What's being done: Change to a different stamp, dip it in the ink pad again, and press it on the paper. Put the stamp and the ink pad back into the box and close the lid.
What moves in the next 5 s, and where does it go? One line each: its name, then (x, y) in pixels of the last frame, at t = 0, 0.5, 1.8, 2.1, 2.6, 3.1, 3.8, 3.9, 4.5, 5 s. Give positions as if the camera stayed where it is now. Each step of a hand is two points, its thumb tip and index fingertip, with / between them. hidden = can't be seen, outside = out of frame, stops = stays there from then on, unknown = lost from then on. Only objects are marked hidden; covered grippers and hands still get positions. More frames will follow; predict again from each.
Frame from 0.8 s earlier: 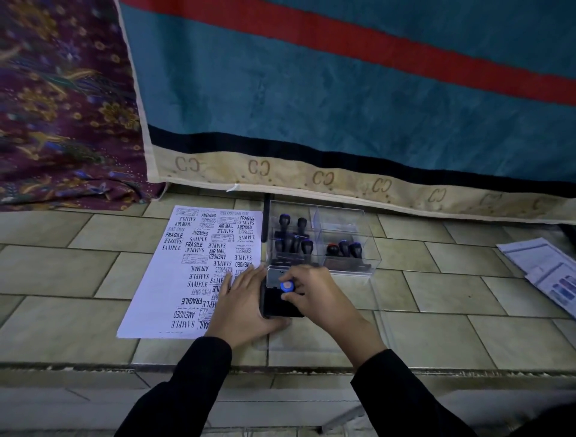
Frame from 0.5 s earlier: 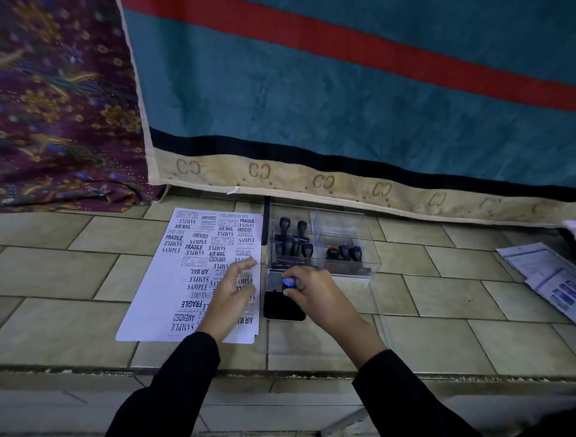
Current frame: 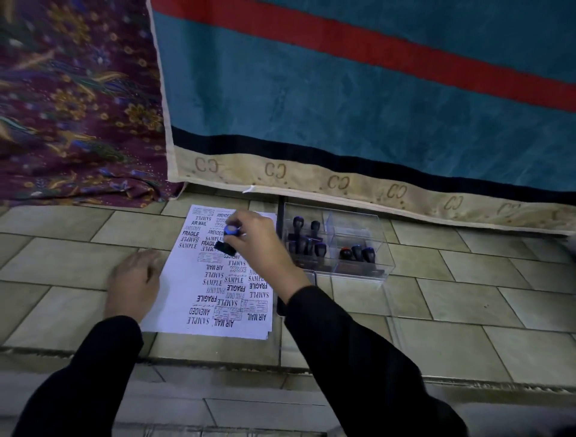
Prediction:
blue-topped rubber stamp: (229, 240) (187, 239) (191, 233) (278, 194) (312, 220) (308, 222) stops
ink pad with white lid: (283, 305) (283, 305) (283, 305) (283, 305) (283, 305) (283, 305) (283, 305) (283, 305) (301, 294) (301, 303)
left hand: (151, 272)/(157, 260) (153, 275)/(163, 261) (152, 275)/(166, 261) (152, 274)/(166, 260) (152, 260)/(156, 251) (161, 258)/(162, 248) (301, 324)/(271, 262) (301, 323)/(272, 264) (300, 320)/(277, 268) (299, 333)/(279, 269)
right hand: (232, 236)/(231, 226) (193, 235)/(191, 232) (199, 230)/(194, 224) (281, 190)/(288, 183) (313, 213)/(314, 209) (315, 218)/(314, 214) (319, 258)/(317, 254) (321, 263)/(318, 261) (315, 275)/(311, 266) (306, 312)/(305, 295)

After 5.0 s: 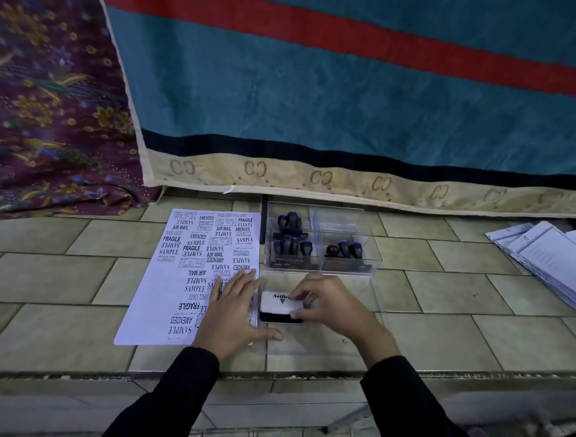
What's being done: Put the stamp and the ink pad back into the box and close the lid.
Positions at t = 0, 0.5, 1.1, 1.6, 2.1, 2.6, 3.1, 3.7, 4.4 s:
ink pad with white lid: (282, 306) (280, 304) (346, 208) (337, 225) (335, 228) (340, 230) stops
clear plastic box lid: (324, 317) (324, 317) (324, 317) (324, 317) (324, 317) (324, 317) (324, 311) (324, 226) (322, 230)
left hand: (284, 336)/(263, 271) (285, 332)/(266, 274) (285, 331)/(265, 272) (286, 330)/(265, 272) (285, 327)/(266, 271) (255, 269)/(257, 264) (265, 298)/(253, 307) (262, 233)/(259, 220) (272, 238)/(265, 227)
right hand: (292, 314)/(290, 297) (278, 319)/(271, 285) (343, 221)/(345, 204) (340, 234)/(338, 224) (342, 236)/(335, 231) (352, 222)/(344, 217) (383, 309)/(386, 311) (376, 236)/(378, 222) (369, 237)/(370, 227)

